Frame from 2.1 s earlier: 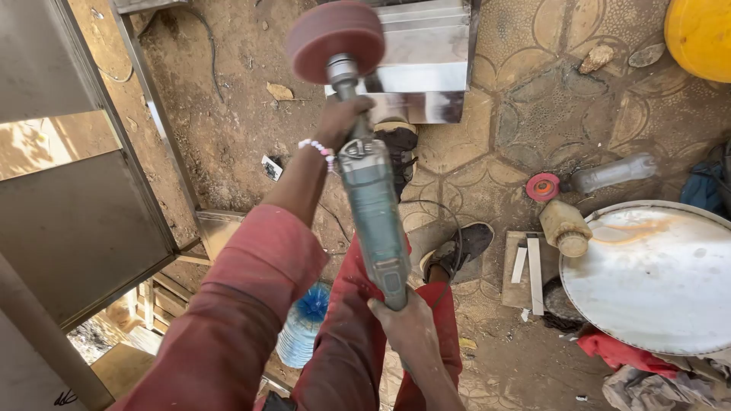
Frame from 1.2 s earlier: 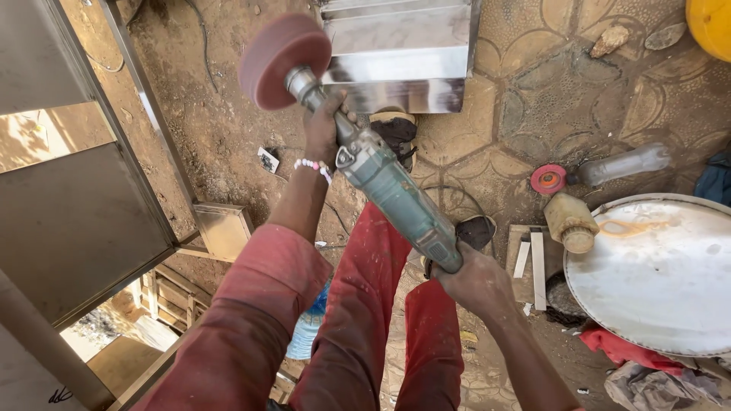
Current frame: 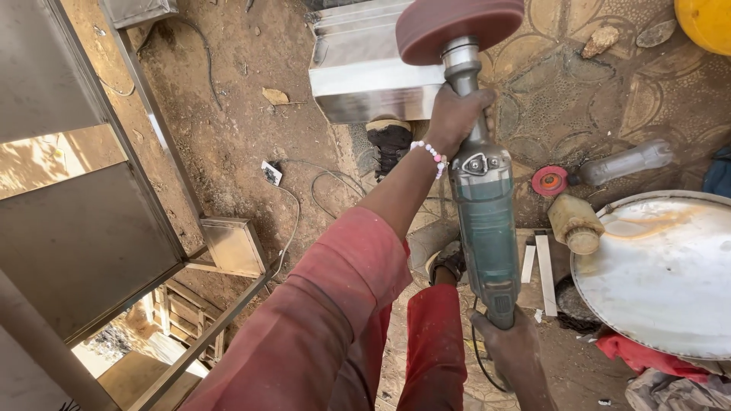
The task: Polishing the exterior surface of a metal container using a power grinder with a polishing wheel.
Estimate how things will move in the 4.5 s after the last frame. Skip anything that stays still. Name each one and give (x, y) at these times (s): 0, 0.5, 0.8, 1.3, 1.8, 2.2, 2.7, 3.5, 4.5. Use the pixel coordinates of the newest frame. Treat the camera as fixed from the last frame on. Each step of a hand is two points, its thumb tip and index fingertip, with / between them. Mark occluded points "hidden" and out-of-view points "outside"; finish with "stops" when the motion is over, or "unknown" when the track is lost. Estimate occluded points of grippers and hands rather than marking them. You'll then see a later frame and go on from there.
teal power grinder with red polishing wheel: (483, 183) (371, 183) (374, 230) (407, 236) (384, 225) (385, 225) (383, 225) (379, 225) (398, 224)
rectangular stainless steel container: (383, 63) (383, 63) (383, 63) (381, 67) (395, 87) (388, 129) (374, 84) (350, 89) (350, 89)
left hand: (499, 95)/(492, 98) (361, 113)/(361, 113) (342, 155)/(337, 159) (368, 167)/(360, 164) (342, 166)/(342, 169) (341, 173)/(342, 174) (342, 175)/(342, 175) (329, 182)/(326, 183) (330, 183)/(327, 187)
right hand: (472, 314)/(487, 315) (414, 297)/(427, 291) (446, 345)/(463, 300) (440, 55)/(451, 42) (414, 39)/(435, 21) (409, 102)/(425, 106) (410, 54)/(423, 56) (481, 218)/(475, 208) (524, 269)/(545, 251)

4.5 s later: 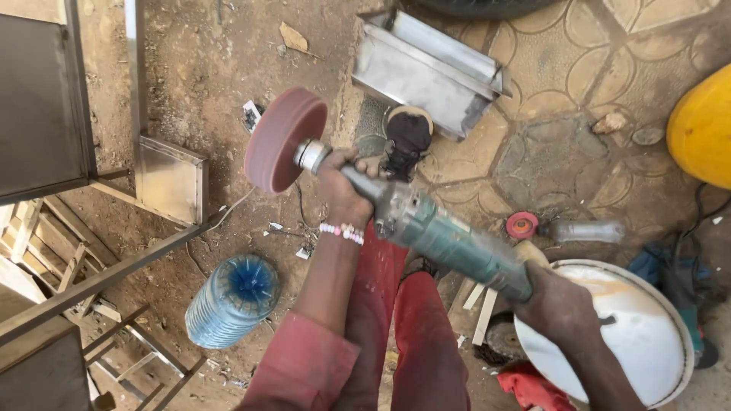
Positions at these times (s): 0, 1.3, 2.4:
teal power grinder with red polishing wheel: (409, 219) (435, 140) (442, 135)
left hand: (357, 150)/(354, 153) (397, 72)/(392, 81) (400, 71)/(397, 74)
right hand: (508, 298)/(529, 287) (513, 221)/(537, 213) (526, 213)/(543, 195)

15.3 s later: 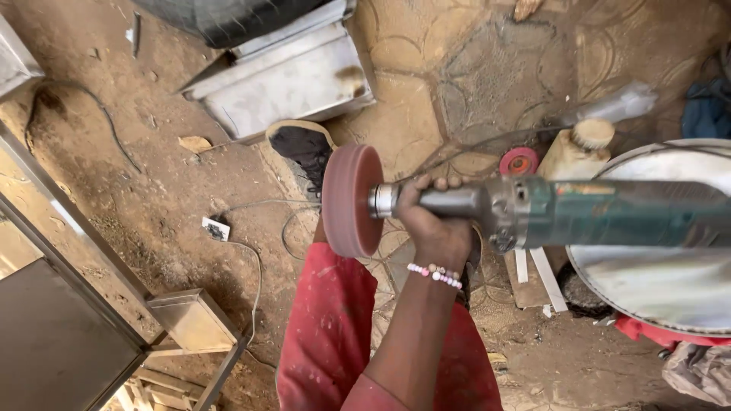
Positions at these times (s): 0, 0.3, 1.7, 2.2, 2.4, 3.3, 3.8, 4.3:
teal power grinder with red polishing wheel: (528, 212) (465, 288) (367, 274) (367, 262) (358, 244) outside (350, 252) (345, 179)
rectangular stainless steel container: (286, 78) (286, 78) (314, 77) (246, 73) stops
left hand: (423, 178)/(423, 186) (360, 227)/(360, 238) (320, 230)/(314, 235) (300, 210)/(300, 216) (247, 214)/(245, 225) (164, 321)/(150, 328) (336, 118)/(326, 112) (358, 92)/(356, 85)

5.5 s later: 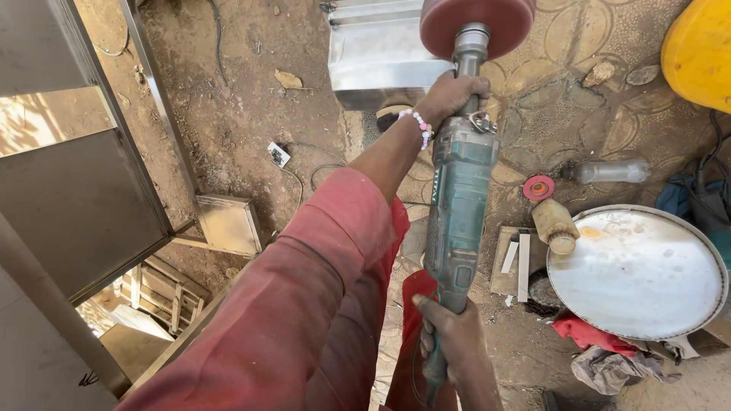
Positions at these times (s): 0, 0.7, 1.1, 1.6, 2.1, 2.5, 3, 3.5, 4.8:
teal power grinder with red polishing wheel: (466, 160) (377, 155) (472, 153) (337, 146) (472, 148) (374, 142) (432, 150) (378, 150) (357, 140)
left hand: (488, 92)/(485, 88) (385, 87)/(384, 87) (493, 87)/(490, 80) (344, 83)/(337, 78) (492, 82)/(489, 77) (385, 75)/(382, 73) (448, 75)/(447, 75) (391, 80)/(383, 79) (355, 74)/(354, 74)
right hand: (413, 295)/(433, 322) (368, 284)/(386, 301) (425, 290)/(445, 311) (340, 266)/(351, 275) (424, 284)/(445, 305) (357, 268)/(371, 280) (396, 280)/(414, 297) (366, 276)/(379, 285) (372, 264)/(383, 260)

